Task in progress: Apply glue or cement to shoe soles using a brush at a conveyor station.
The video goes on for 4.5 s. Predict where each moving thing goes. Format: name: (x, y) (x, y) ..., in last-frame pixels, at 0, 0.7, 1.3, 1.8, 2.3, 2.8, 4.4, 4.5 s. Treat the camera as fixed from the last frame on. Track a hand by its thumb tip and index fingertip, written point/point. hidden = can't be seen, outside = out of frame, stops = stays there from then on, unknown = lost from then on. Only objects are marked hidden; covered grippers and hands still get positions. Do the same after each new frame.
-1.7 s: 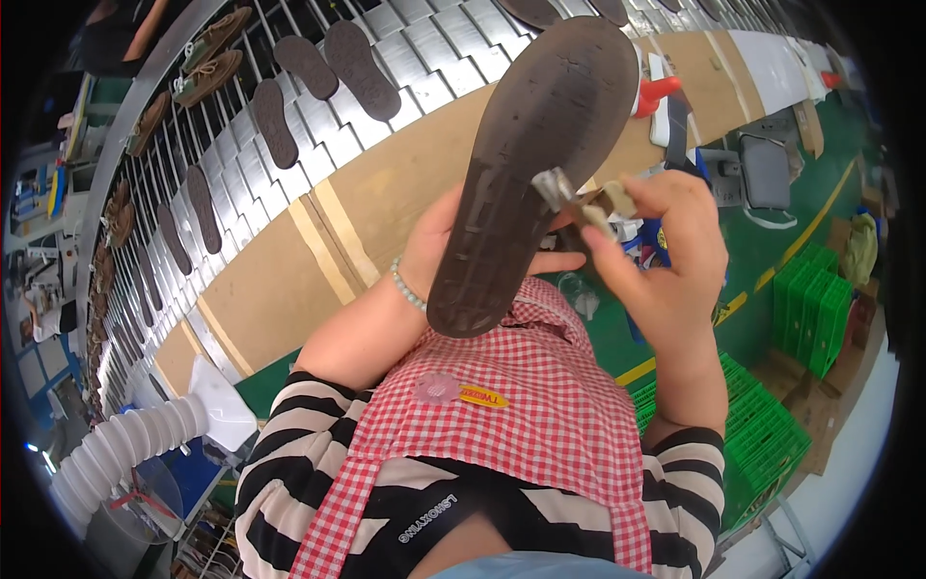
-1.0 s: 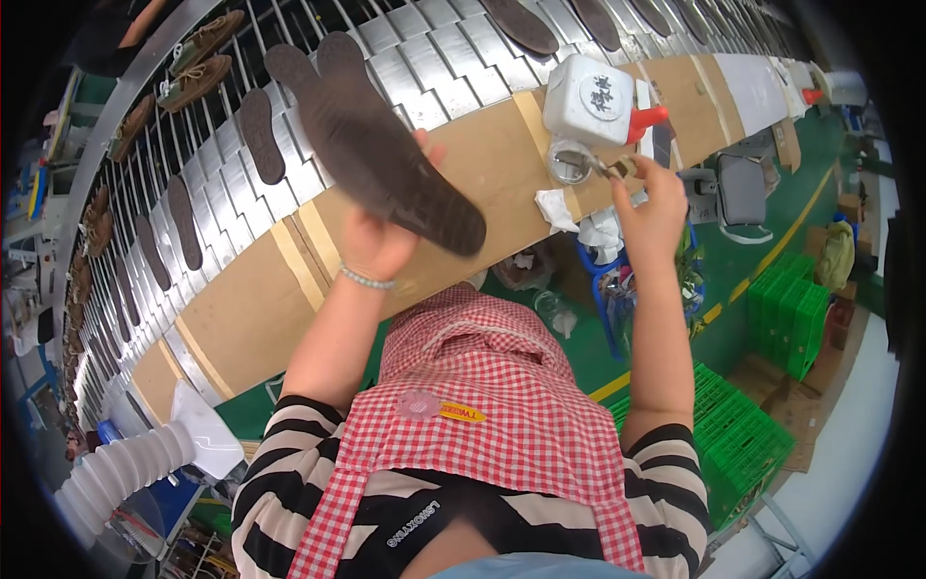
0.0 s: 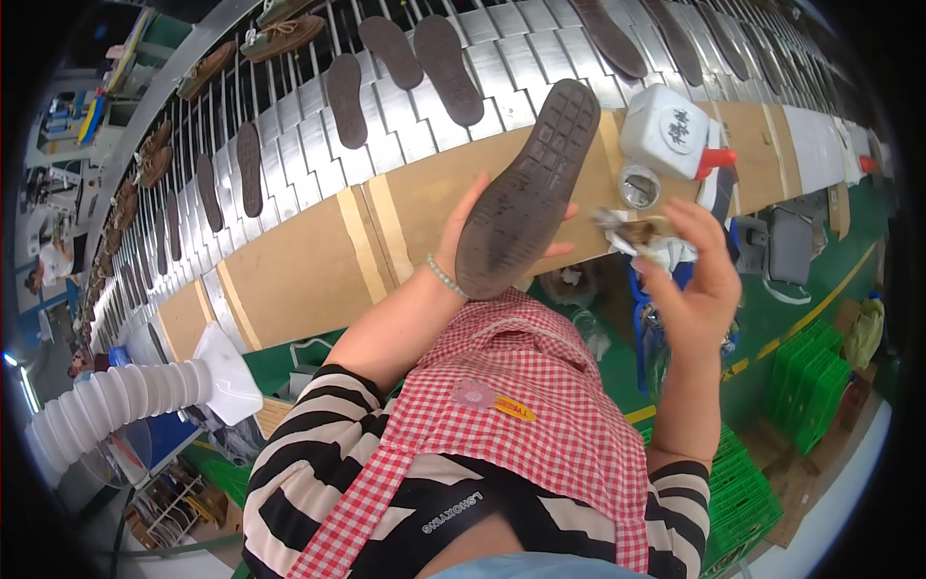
small glue brush: (631, 230) (525, 287) (539, 317) (579, 305) (592, 295) (614, 278) (642, 199) (640, 212)
dark brown shoe sole: (528, 194) (570, 206) (573, 230) (576, 232) (566, 203) (577, 212) (570, 181) (562, 172)
left hand: (488, 171)/(550, 170) (544, 185)/(602, 191) (565, 202)/(615, 217) (559, 197)/(616, 212) (537, 175)/(604, 176) (541, 190)/(609, 191) (525, 157)/(585, 163) (519, 147)/(577, 150)
right hand: (643, 257)/(668, 210) (557, 321)/(547, 287) (566, 352)/(552, 340) (607, 348)/(596, 332) (595, 329)/(629, 285) (626, 306)/(653, 264) (645, 240)/(681, 196) (645, 252)/(687, 206)

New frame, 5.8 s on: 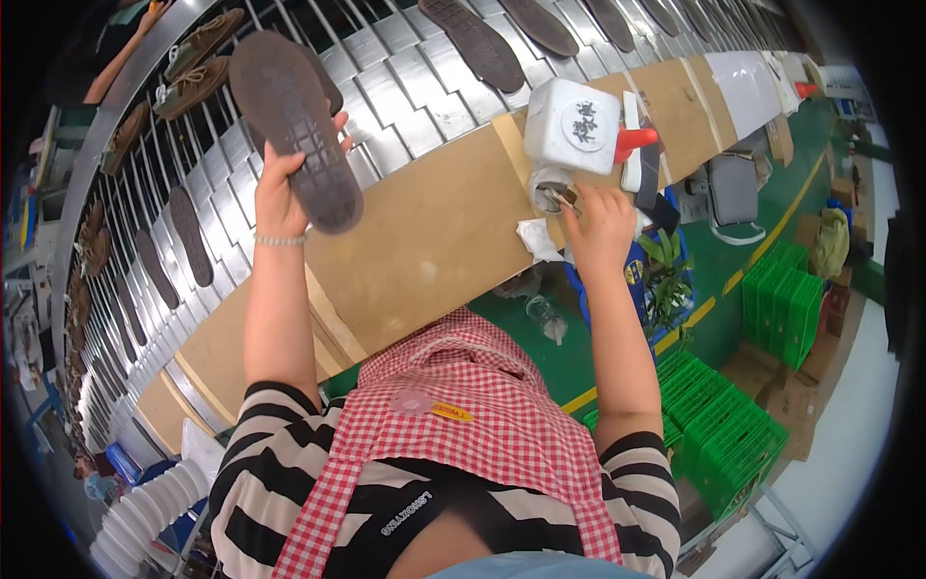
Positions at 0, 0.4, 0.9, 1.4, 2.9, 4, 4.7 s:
small glue brush: (564, 200) (569, 193) (500, 196) (458, 257) (477, 292) (559, 189) (559, 193)
dark brown shoe sole: (297, 130) (344, 221) (440, 235) (454, 231) (445, 217) (376, 198) (402, 252)
left hand: (301, 144)/(309, 101) (314, 215)/(361, 199) (407, 233)/(463, 224) (419, 237)/(471, 231) (414, 204)/(480, 189) (354, 198)/(385, 169) (359, 241)/(407, 222)
right hand: (568, 209)/(580, 183) (571, 202)/(581, 182) (543, 221)/(533, 175) (499, 281)/(476, 242) (502, 310)/(503, 261) (567, 201)/(573, 173) (560, 199)/(570, 180)

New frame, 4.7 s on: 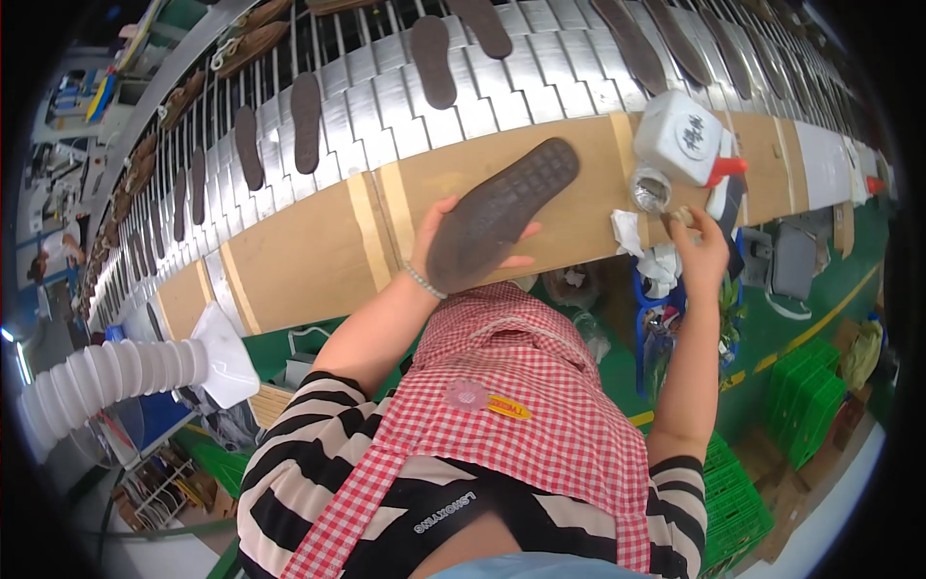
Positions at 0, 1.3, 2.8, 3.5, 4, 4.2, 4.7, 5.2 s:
small glue brush: (674, 216) (520, 290) (601, 255) (606, 273) (548, 319) (550, 311) (637, 211) (644, 148)
dark brown shoe sole: (499, 216) (575, 213) (588, 192) (555, 121) outside stops
dark brown shoe sole: (480, 23) (480, 23) (480, 23) (480, 23) outside outside outside outside
left hand: (456, 188)/(513, 185) (547, 182)/(599, 188) (537, 168)/(596, 157) (499, 106)/(535, 79) (560, 23)/outside (539, 39)/outside (551, 105)/(537, 41) (469, 318)/(463, 297)
right hand: (673, 223)/(689, 207) (553, 322)/(538, 301) (617, 291)/(627, 251) (605, 293)/(628, 248) (553, 344)/(568, 315) (558, 336)/(573, 307) (623, 224)/(650, 214) (634, 163)/(641, 139)

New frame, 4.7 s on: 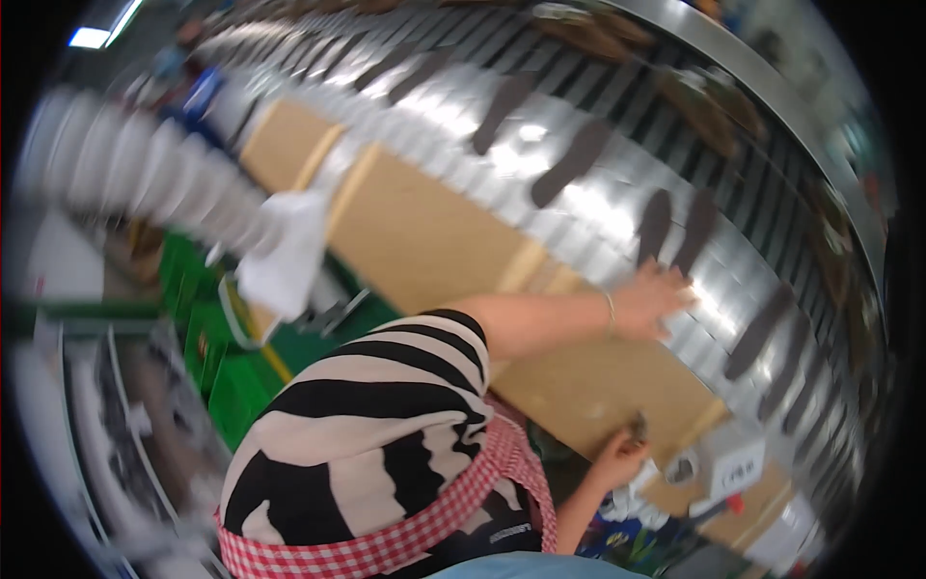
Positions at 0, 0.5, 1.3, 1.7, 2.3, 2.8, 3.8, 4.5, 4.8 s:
small glue brush: (638, 428) (672, 394) stops
dark brown shoe sole: (654, 227) (654, 227) (654, 227) (654, 227) (654, 227) (654, 227) (654, 227) (719, 287) (693, 271)
slatted wooden chair with white frame: hidden (288, 277) (296, 282) (315, 325) (485, 409) (471, 403) hidden hidden hidden
left hand: (665, 336)/(695, 299) (478, 398)/(486, 381) (285, 318)/(285, 321) (323, 367)/(318, 369) (402, 402)/(395, 399) (386, 404)/(378, 395) (634, 273)/(646, 255) (680, 302)/(683, 296) (675, 281)/(674, 275)
right hand: (624, 430)/(642, 437) (660, 400)/(676, 390) (310, 363)/(311, 342) (385, 398)/(396, 396) (444, 465)/(451, 465) (485, 525)/(492, 518) (521, 486)/(521, 489) (542, 442)/(541, 439) (567, 432)/(565, 427)

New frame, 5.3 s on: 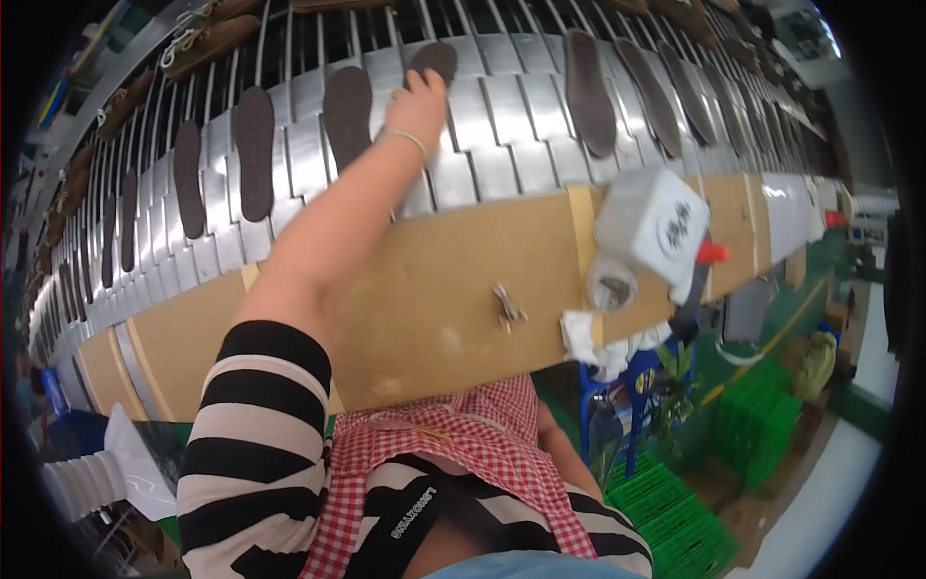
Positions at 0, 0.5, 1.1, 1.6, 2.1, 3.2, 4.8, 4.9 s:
small glue brush: (508, 307) (508, 307) (636, 309) (613, 296) (612, 314) (405, 488) (487, 458) (493, 461)
dark brown shoe sole: (421, 94) (311, 268) (393, 331) (393, 335) (414, 346) (442, 381) (452, 384) (451, 392)
left hand: (431, 111)/(424, 76) (271, 282)/(317, 221) (346, 312)/(413, 299) (355, 313)/(414, 304) (393, 333)/(443, 322) (425, 369)/(467, 379) (422, 374)/(483, 368) (428, 388)/(483, 379)
right hand: (521, 407)/(515, 396) (506, 295)/(541, 278) (629, 301)/(652, 276) (613, 289)/(633, 268) (632, 308)/(652, 288) (445, 466)/(421, 467) (502, 438)/(524, 428) (507, 438)/(530, 424)

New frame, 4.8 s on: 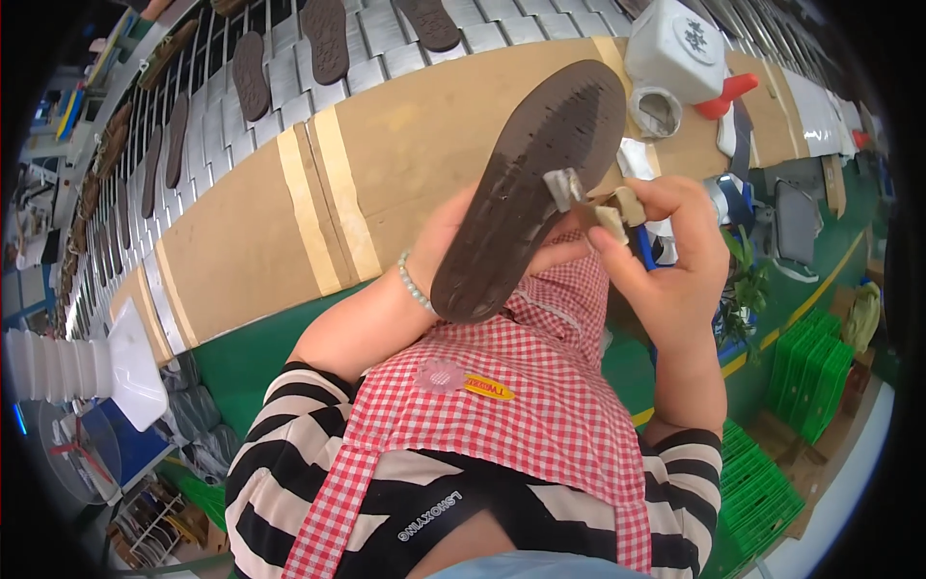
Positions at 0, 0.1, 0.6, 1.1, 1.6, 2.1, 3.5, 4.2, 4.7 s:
small glue brush: (593, 204) (601, 203) (704, 126) (677, 129) (635, 156) (478, 265) (570, 219) (527, 200) (593, 211)
dark brown shoe sole: (527, 191) (527, 194) (493, 152) (431, 174) (488, 167) (514, 179) (518, 167) (504, 163) outside
left hand: (492, 160)/(561, 165) (500, 171)/(564, 169) (466, 129)/(533, 111) (383, 142)/(444, 134) (451, 137)/(517, 127) (498, 161)/(553, 150) (494, 155)/(552, 138) (457, 128)/(535, 132) outside
right hand: (600, 241)/(628, 196) (607, 234)/(635, 190) (706, 148)/(730, 114) (682, 138)/(695, 110) (649, 187)/(670, 137) (527, 287)/(500, 253) (593, 246)/(606, 195) (555, 249)/(554, 190) (599, 241)/(628, 186)

